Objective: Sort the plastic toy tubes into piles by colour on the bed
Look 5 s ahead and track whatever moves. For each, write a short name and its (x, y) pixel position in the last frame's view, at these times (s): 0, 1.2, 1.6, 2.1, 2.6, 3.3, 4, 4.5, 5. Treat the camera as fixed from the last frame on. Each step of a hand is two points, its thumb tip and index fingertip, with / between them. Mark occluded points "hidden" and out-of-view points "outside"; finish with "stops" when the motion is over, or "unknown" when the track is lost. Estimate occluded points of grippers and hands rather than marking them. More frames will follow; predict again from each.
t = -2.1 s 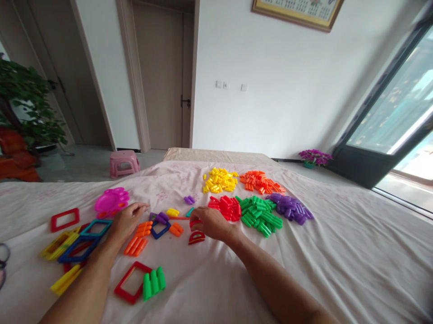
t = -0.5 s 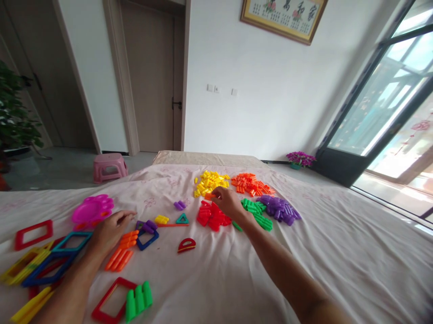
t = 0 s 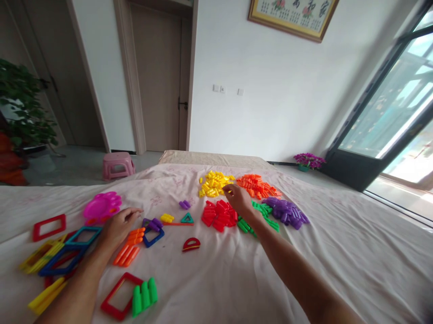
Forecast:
short yellow tube piece: (167, 218) (209, 178) hidden hidden hidden hidden hidden hidden hidden
purple tube piece: (185, 204) (185, 204) (185, 204) (185, 204) (185, 204) (185, 204) (185, 204) (200, 196) (215, 188)
green tube piece: (144, 296) (144, 296) (144, 296) (144, 296) (144, 296) (146, 294) (174, 237) stops
long yellow tube piece: (46, 296) (46, 296) (46, 296) (46, 296) (90, 278) (135, 255) (145, 231) stops
light blue square frame: (84, 237) (84, 237) (84, 237) (97, 233) (109, 231) (140, 210) stops
dark blue square frame: (63, 261) (63, 261) (63, 261) (83, 250) (100, 242) (135, 223) stops
red square frame: (122, 296) (122, 296) (122, 296) (122, 296) (122, 296) (128, 293) (152, 246) stops
pink plastic dish: (102, 207) (102, 207) (102, 207) (102, 207) (102, 207) (102, 207) (108, 200) (113, 201) (113, 201)
left hand: (139, 213)/(142, 212) (139, 212)/(143, 211) (138, 213)/(143, 212) (111, 221)/(118, 215) (102, 233)/(103, 227) (139, 280)/(142, 237) (129, 204)/(125, 198) (117, 208)/(120, 209) (118, 209)/(119, 210)
right hand: (228, 192)/(224, 190) (207, 183)/(207, 178) (184, 229)/(182, 217) (183, 235)/(179, 226) (183, 235)/(180, 227) (183, 234)/(181, 224) (186, 230)/(182, 224) (184, 210)/(182, 203) (217, 191)/(213, 186)

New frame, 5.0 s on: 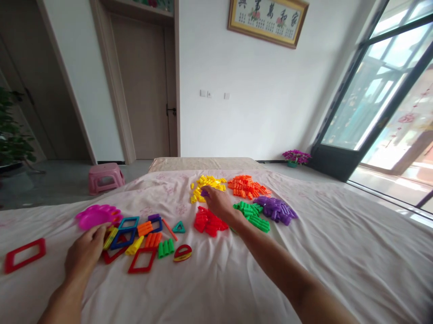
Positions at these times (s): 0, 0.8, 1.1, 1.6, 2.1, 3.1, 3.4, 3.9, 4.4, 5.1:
green tube piece: (166, 248) (166, 248) (166, 248) (166, 248) (164, 248) (273, 197) (264, 200) stops
orange tube piece: (145, 228) (145, 228) (145, 228) (145, 228) (145, 228) (145, 228) (145, 228) (145, 228) (165, 215) hidden
right hand: (207, 196)/(203, 191) (264, 213)/(252, 203) (263, 210)/(258, 207) (254, 202)/(243, 198) (169, 253)/(165, 245) (270, 198)/(272, 191) (236, 201)/(232, 197) (149, 231)/(144, 223) (165, 223)/(164, 211) (220, 190)/(217, 187)

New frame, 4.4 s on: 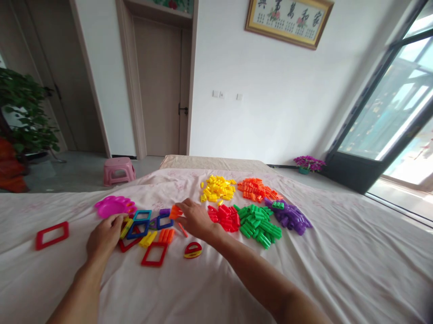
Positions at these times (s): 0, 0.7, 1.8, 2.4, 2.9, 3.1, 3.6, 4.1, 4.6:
long orange tube piece: (166, 236) (166, 236) (202, 212) hidden hidden hidden hidden hidden hidden
long yellow tube piece: (148, 238) (148, 238) (148, 238) (148, 238) (148, 238) (147, 239) (202, 196) hidden hidden
right hand: (177, 219)/(176, 207) (232, 191)/(229, 188) (207, 218)/(197, 209) (237, 193)/(233, 187) (148, 242)/(151, 230) (144, 244)/(150, 234) (202, 200)/(200, 192) (195, 208)/(189, 201) (165, 215)/(164, 211)

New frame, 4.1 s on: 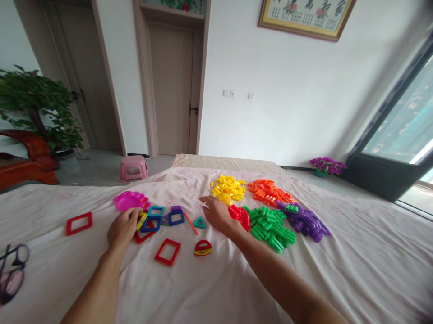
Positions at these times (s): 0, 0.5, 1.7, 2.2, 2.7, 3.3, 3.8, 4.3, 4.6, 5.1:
yellow square frames: (141, 221) (141, 221) (141, 221) (141, 221) (146, 224) (146, 228) (147, 228) (134, 222) (143, 224) (171, 230)
pink plastic dish: (131, 202) (131, 202) (131, 202) (131, 202) (131, 202) (151, 202) stops
thin orange stick: (191, 223) (191, 223) (191, 223) (191, 223) (187, 230) (184, 217) stops
teal triangle frame: (199, 222) (199, 222) (199, 222) (199, 222) (192, 233) (191, 239) stops
left hand: (137, 210)/(141, 211) (136, 210)/(141, 210) (133, 209)/(140, 210) (137, 209)/(138, 215) (140, 209)/(143, 210) (137, 211)/(144, 206) (152, 230)/(147, 216) (126, 219)/(131, 219) (137, 219)/(140, 218) (166, 226)/(168, 220)
right hand: (205, 207)/(200, 200) (177, 212)/(175, 209) (274, 198)/(270, 195) (191, 239)/(187, 226) (193, 236)/(188, 228) (193, 234)/(189, 227) (194, 237)/(187, 231) (194, 236)/(187, 234) (194, 234)/(187, 227) (181, 234)/(180, 231)

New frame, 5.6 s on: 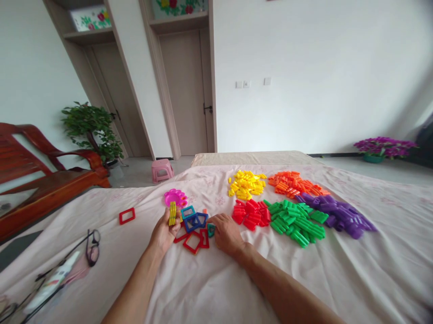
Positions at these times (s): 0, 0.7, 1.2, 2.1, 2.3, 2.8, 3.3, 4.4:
yellow square frames: (173, 213) (202, 198) stops
light blue square frame: (187, 212) (187, 212) (187, 212) (187, 212) (187, 212) (195, 209) (197, 205) (204, 209)
dark blue square frame: (191, 222) (191, 222) (192, 220) (198, 219) (200, 218) (207, 214) (207, 214) (214, 212)
left hand: (172, 208)/(175, 211) (203, 192)/(201, 192) (195, 223)/(191, 214) (195, 225)/(199, 214) (196, 225)/(202, 213) (198, 207)/(199, 208) (200, 207)/(200, 206) (206, 210)/(209, 209)
right hand: (218, 230)/(206, 224) (219, 225)/(211, 222) (214, 225)/(209, 216) (211, 229)/(205, 212) (212, 230)/(204, 212) (216, 219)/(215, 206) (216, 221)/(211, 210) (219, 206)/(216, 211)

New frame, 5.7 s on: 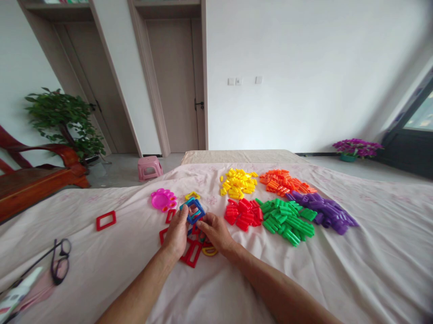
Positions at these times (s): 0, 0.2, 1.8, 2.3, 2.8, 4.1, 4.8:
light blue square frame: (191, 209) (181, 205) (197, 232) (201, 212) (203, 203) stops
dark blue square frame: (195, 212) (186, 210) (199, 233) (201, 212) (203, 203) stops
dark blue square frame: (188, 226) (188, 226) (188, 226) (188, 226) (188, 226) (180, 212) (182, 203)
right hand: (197, 222)/(199, 227) (200, 225)/(200, 214) (188, 249)/(190, 217) (199, 222)/(200, 199) (205, 211)/(202, 193) (182, 222)/(182, 201) (179, 209)/(183, 196)

